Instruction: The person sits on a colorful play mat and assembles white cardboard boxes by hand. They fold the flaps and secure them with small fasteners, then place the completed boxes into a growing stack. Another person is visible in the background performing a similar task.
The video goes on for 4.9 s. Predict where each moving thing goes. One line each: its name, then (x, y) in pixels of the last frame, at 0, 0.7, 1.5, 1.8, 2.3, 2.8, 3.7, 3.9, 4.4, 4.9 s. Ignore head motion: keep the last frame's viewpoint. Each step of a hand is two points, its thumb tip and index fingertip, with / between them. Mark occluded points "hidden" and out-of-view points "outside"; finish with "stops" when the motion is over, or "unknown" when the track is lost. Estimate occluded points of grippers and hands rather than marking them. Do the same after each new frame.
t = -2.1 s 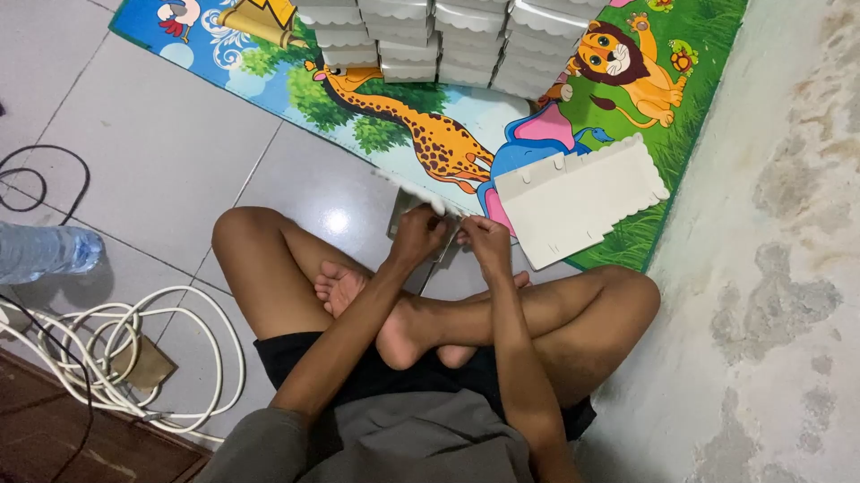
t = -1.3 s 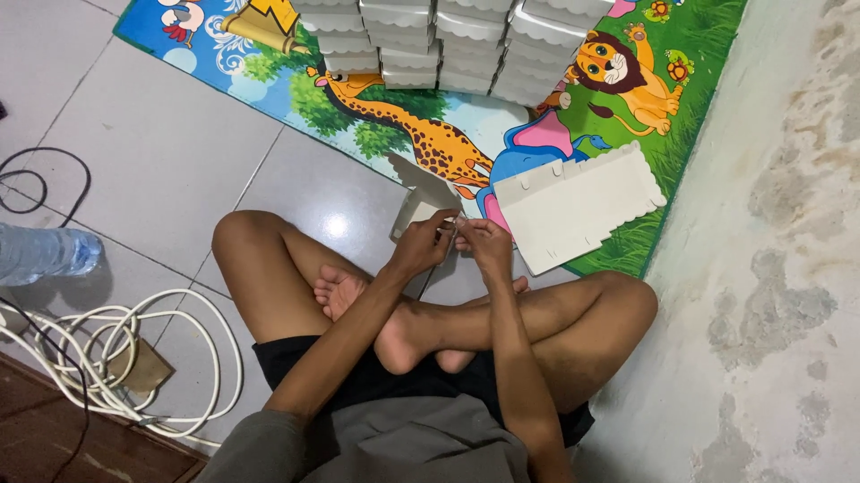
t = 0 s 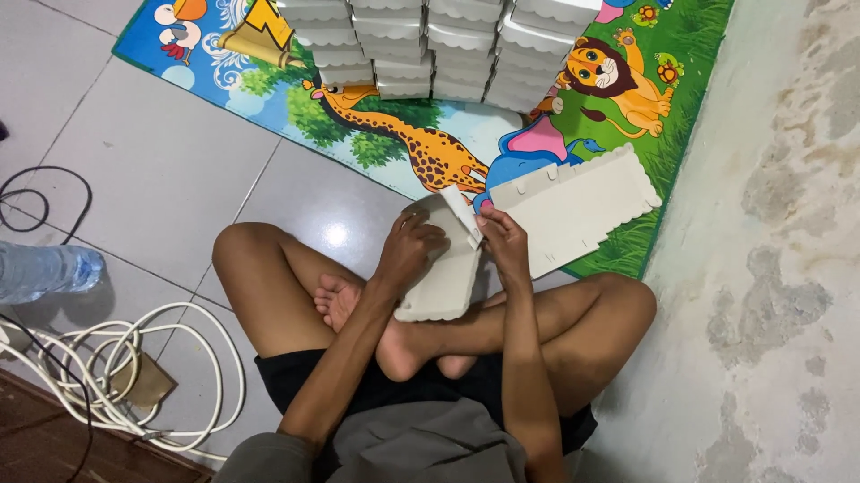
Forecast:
white cardboard box: (443, 255) (433, 253) (433, 229) (427, 230) (425, 231) (422, 230) (426, 230) (424, 219) (448, 238) (429, 247)
left hand: (432, 246)/(446, 243) (460, 239)/(458, 241) (454, 226)/(452, 226) (449, 222)/(450, 227) (446, 223)/(452, 228) (444, 224)/(442, 218) (371, 190)/(380, 187) (367, 193)/(373, 190) (442, 226)/(439, 206) (408, 205)/(411, 185)
right hand: (479, 218)/(482, 208) (464, 225)/(465, 224) (473, 224)/(471, 224) (468, 222)/(466, 225) (461, 225)/(460, 225) (458, 231)/(450, 228) (465, 261)/(460, 231) (455, 247)/(460, 236) (430, 273)/(449, 205) (485, 238)/(468, 209)

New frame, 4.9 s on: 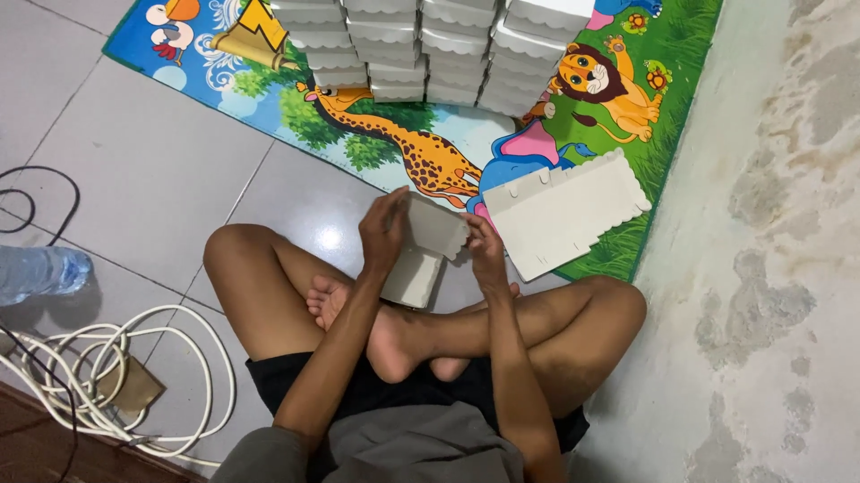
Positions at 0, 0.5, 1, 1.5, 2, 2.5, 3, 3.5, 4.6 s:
white cardboard box: (423, 250) (420, 253) (424, 256) (424, 250) (407, 227) (391, 228) (393, 229) (396, 227) (413, 220)
left hand: (403, 208)/(406, 188) (398, 213)/(400, 196) (399, 210)/(398, 193) (423, 216)/(408, 193) (450, 238)/(443, 228) (433, 229)/(433, 224) (441, 233)/(445, 230) (439, 230)/(438, 220) (457, 221)/(459, 218)
right hand: (479, 241)/(462, 212) (461, 233)/(453, 221) (459, 233)/(452, 229) (458, 233)/(454, 219) (464, 231)/(456, 218) (445, 233)/(451, 227) (450, 238)/(452, 233) (453, 235)/(453, 232) (463, 228)/(463, 229)

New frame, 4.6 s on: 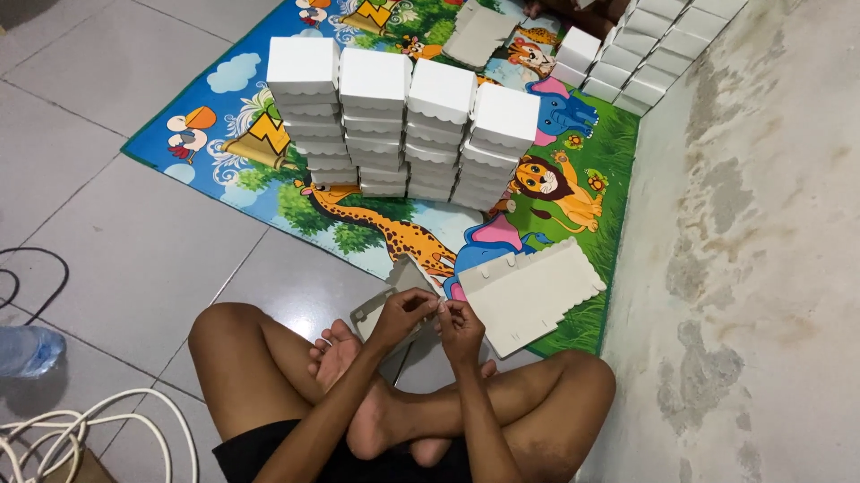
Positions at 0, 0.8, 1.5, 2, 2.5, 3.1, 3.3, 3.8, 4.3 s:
white cardboard box: (396, 298) (401, 307) (401, 309) (404, 306) (393, 307) (395, 286) (395, 293) (388, 285) (390, 278)
left hand: (437, 298)/(439, 296) (439, 305)/(440, 298) (435, 306)/(442, 297) (448, 321)/(446, 299) (425, 328)/(444, 307) (408, 314)/(423, 314) (434, 332)/(431, 320) (419, 334)/(415, 336) (414, 329)/(419, 321)
right hand: (442, 305)/(442, 306) (447, 306)/(444, 309) (445, 305)/(443, 303) (447, 302)/(455, 301) (446, 304)/(444, 315) (434, 305)/(433, 294) (436, 310)/(433, 296) (424, 313)/(431, 313) (424, 326)/(424, 331)

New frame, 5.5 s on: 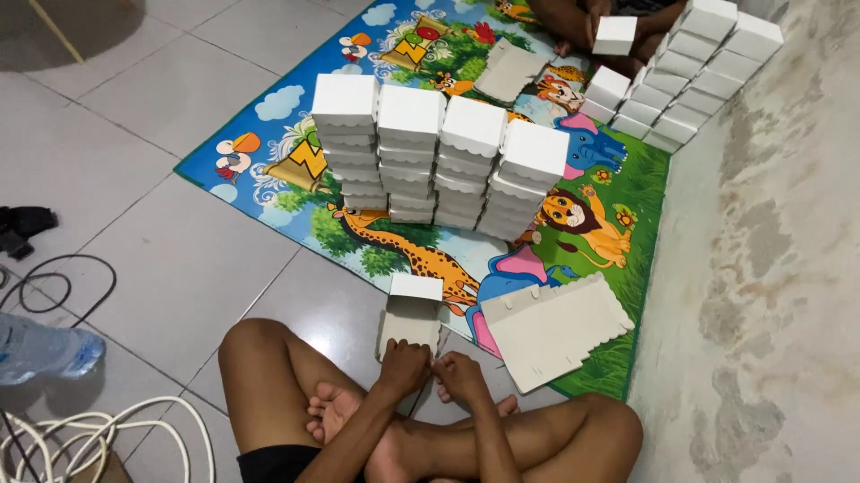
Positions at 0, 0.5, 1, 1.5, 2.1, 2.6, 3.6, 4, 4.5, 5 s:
left hand: (427, 365)/(420, 364) (432, 351)/(428, 353) (424, 344)/(423, 353) (436, 340)/(433, 348) (438, 343)/(435, 347) (440, 347)/(433, 347) (437, 367)/(439, 369) (441, 355)/(440, 357) (445, 351)/(439, 355) (441, 350)/(445, 352)
right hand: (434, 363)/(436, 372) (441, 346)/(446, 356) (434, 344)/(437, 362) (441, 345)/(438, 349) (445, 346)/(440, 349) (441, 346)/(438, 353) (441, 356)/(446, 362) (442, 350)/(444, 352) stops

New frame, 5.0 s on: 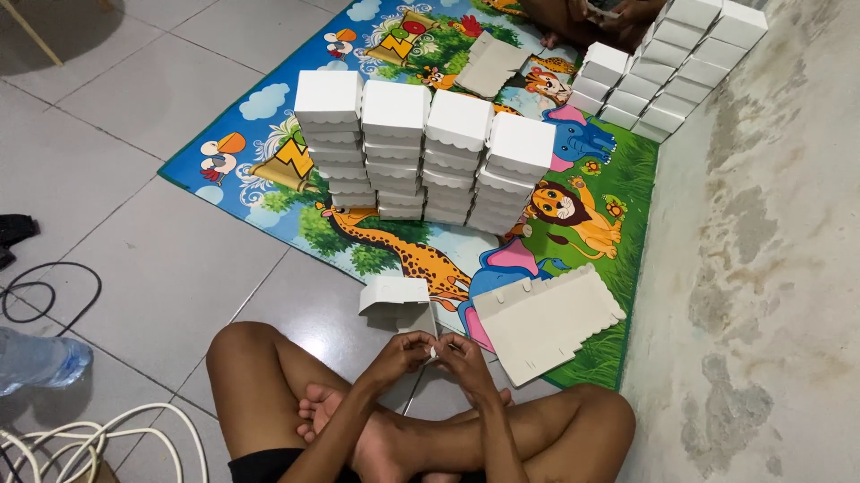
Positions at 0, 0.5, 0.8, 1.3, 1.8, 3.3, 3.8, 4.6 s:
white cardboard box: (403, 309) (388, 323) (380, 347) (380, 347) (410, 351) (410, 327) stops
left hand: (433, 347)/(437, 349) (433, 346)/(434, 350) (434, 343)/(434, 343) (433, 331)/(435, 328) (397, 305)/(396, 303) (379, 323)/(375, 307) (395, 331)/(385, 316) (396, 335)/(392, 333)
right hand: (434, 344)/(438, 350) (437, 337)/(435, 340) (439, 335)/(425, 336) (444, 330)/(428, 329) (427, 345)/(431, 328) (450, 339)/(460, 316) (433, 339)/(443, 320) (431, 334)/(435, 329)

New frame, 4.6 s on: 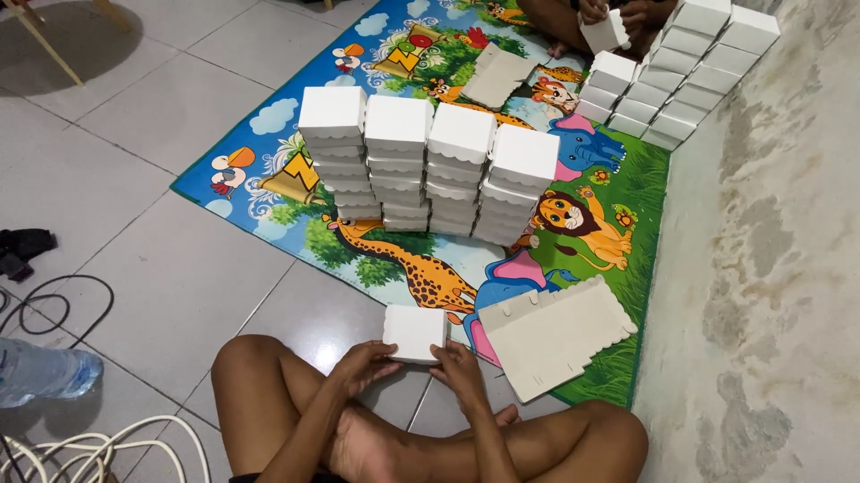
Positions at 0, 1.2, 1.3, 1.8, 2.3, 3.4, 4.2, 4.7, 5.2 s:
white cardboard box: (415, 333) (420, 329) (419, 330) (426, 329) (424, 329) (539, 237) stops
flat white cardboard box blank: (556, 337) (556, 337) (556, 337) (556, 337) (556, 337) (556, 337) (560, 329) (580, 320) (737, 275)
left hand: (397, 347)/(394, 344) (391, 330)/(389, 349) (391, 331)/(389, 344) (398, 339)/(409, 339) (399, 342)/(409, 333) (405, 329)/(397, 319) (408, 335)/(399, 325) (407, 337)/(405, 331) (406, 342)/(413, 336)
right hand: (432, 346)/(437, 341) (430, 342)/(437, 351) (430, 342)/(439, 351) (435, 344)/(452, 316) (434, 344)/(450, 316) (550, 242)/(562, 240) (489, 354)/(523, 324) (566, 329)/(575, 327) (727, 323)/(722, 319)

